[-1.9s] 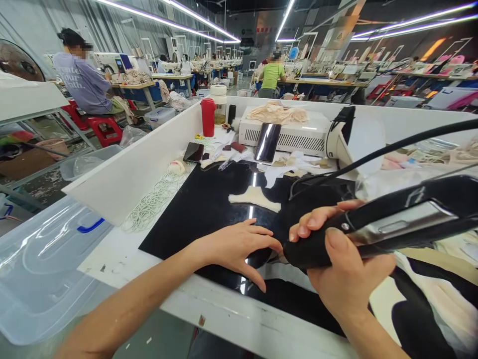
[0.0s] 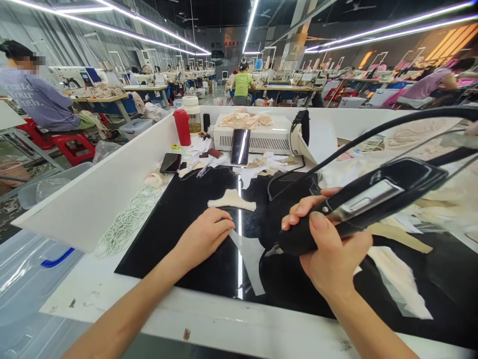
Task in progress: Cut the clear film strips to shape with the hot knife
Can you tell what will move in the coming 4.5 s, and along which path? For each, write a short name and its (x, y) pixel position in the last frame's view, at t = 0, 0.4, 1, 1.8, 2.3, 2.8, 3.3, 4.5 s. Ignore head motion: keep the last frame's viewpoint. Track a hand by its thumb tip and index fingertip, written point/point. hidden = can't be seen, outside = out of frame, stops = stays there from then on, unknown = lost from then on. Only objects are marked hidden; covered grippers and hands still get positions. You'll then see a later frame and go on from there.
black hot knife: (360, 206) (342, 208) (351, 217) (356, 239) (369, 235) (388, 234) (370, 246) (360, 222)
clear T-shaped film piece: (249, 253) (251, 259) (252, 258) (253, 261) (256, 264) (267, 278) (267, 278) (265, 254)
left hand: (231, 231)/(236, 233) (265, 293)/(265, 254) (266, 300)/(265, 253) (267, 300)/(267, 255) (255, 264)/(261, 255) (261, 280)/(264, 276) (262, 282)/(266, 276) (261, 284)/(268, 271)
right hand: (307, 209)/(325, 196) (294, 214)/(312, 200) (299, 224)/(314, 206) (308, 250)/(321, 221) (321, 247)/(335, 219) (338, 239)/(357, 215) (320, 257)/(338, 228) (305, 228)/(322, 211)

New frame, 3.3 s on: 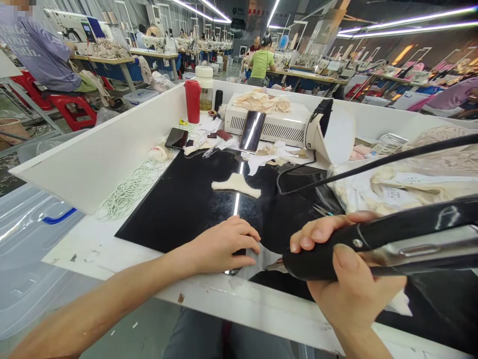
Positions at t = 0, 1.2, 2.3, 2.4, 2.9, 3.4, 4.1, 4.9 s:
black hot knife: (392, 239) (381, 215) (408, 215) (408, 214) (407, 214) (423, 218) (415, 219) (374, 221)
clear T-shaped film piece: (261, 260) (262, 238) (264, 241) (265, 241) (265, 241) (265, 242) (265, 243) (262, 245)
left hand: (256, 263)/(261, 258) (254, 264)/(263, 254) (258, 280)/(271, 260) (257, 280)/(270, 260) (258, 280)/(269, 261) (256, 279)/(269, 260) (255, 276)/(267, 261) (261, 264)/(272, 253)
right hand: (332, 244)/(355, 219) (319, 215)/(339, 201) (347, 211)/(374, 199) (348, 211)/(372, 199) (350, 210)/(374, 200) (362, 211)/(392, 204) (363, 211)/(387, 202) (346, 215)/(364, 203)

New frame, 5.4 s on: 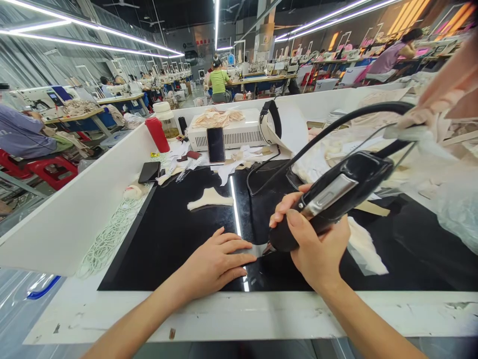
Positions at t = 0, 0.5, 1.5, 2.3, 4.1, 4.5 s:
black hot knife: (329, 200) (322, 199) (306, 205) (339, 171) stops
clear T-shaped film piece: (246, 252) (246, 252) (243, 257) (227, 246) (211, 200) hidden
left hand: (246, 272)/(257, 261) (246, 271)/(257, 261) (238, 255)/(244, 247) (223, 233)/(223, 236) (224, 214)/(230, 211) (288, 263)/(290, 263)
right hand: (282, 208)/(302, 193) (279, 207)/(297, 192) (266, 214)/(283, 198) (237, 234)/(237, 239) unknown

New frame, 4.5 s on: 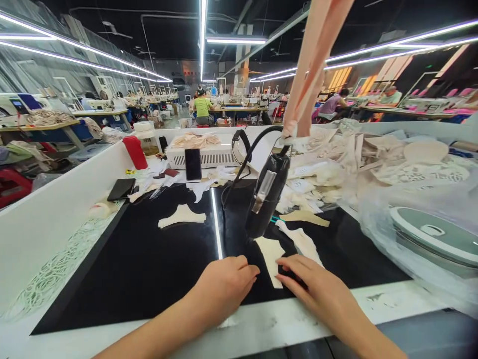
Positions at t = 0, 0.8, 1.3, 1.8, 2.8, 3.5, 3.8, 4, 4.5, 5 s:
clear T-shaped film piece: hidden (273, 260) (298, 245) (298, 262) (215, 279) (198, 282) (196, 283) (197, 283) (206, 290) (209, 264)
left hand: (252, 277)/(255, 277) (264, 288)/(268, 273) (264, 288)/(268, 274) (258, 277)/(266, 272) (211, 265)/(211, 270) (193, 267)/(189, 273) (191, 268)/(189, 272) (197, 266)/(196, 269) (199, 266)/(198, 272) (203, 270)/(204, 277)
right hand: (281, 273)/(276, 267) (281, 268)/(276, 274) (295, 220)/(295, 226) (338, 250)/(318, 252) (242, 273)/(238, 272) (226, 280)/(224, 288) (225, 283)/(223, 293) (224, 290)/(222, 301) (218, 277)/(217, 285) (226, 268)/(224, 276)

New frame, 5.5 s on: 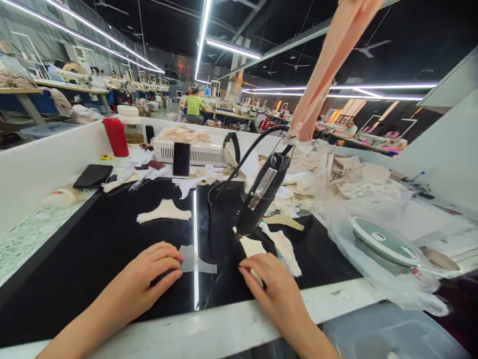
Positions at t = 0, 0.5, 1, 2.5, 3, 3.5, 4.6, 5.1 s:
clear T-shaped film piece: hidden (285, 258) (285, 258) (291, 249) (302, 250) (209, 301) (193, 283) (190, 278)
left hand: (178, 275)/(180, 277) (176, 274)/(179, 269) (176, 274)/(178, 268) (174, 275)/(177, 268) (174, 268)/(178, 265) (215, 305)/(215, 278) (183, 284)/(172, 286) (172, 273)/(156, 289)
right hand: (245, 267)/(240, 270) (298, 266)/(292, 260) (296, 261)/(292, 263) (298, 241)/(295, 245) (314, 238)/(306, 249) (207, 289)/(207, 312) (207, 277)/(207, 284) (211, 266)/(219, 286)

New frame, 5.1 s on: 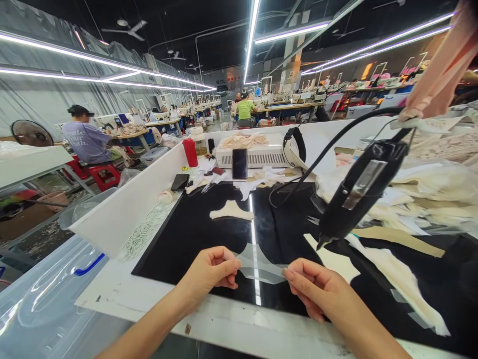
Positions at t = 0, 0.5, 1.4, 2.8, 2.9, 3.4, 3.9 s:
clear T-shaped film piece: (261, 271) (259, 267) (261, 317) (256, 256) (256, 254) (254, 258) (254, 258)
left hand: (244, 261)/(231, 272) (240, 257)/(227, 272) (259, 333)/(240, 324) (251, 252)/(249, 253) (249, 251)/(248, 252) (248, 256)/(245, 261) (247, 257)/(244, 261)
right hand: (282, 265)/(293, 290) (281, 272)/(300, 298) (275, 309)/(251, 305) (270, 258)/(261, 257) (270, 258)/(261, 255) (267, 260)/(259, 256) (266, 260)/(258, 257)

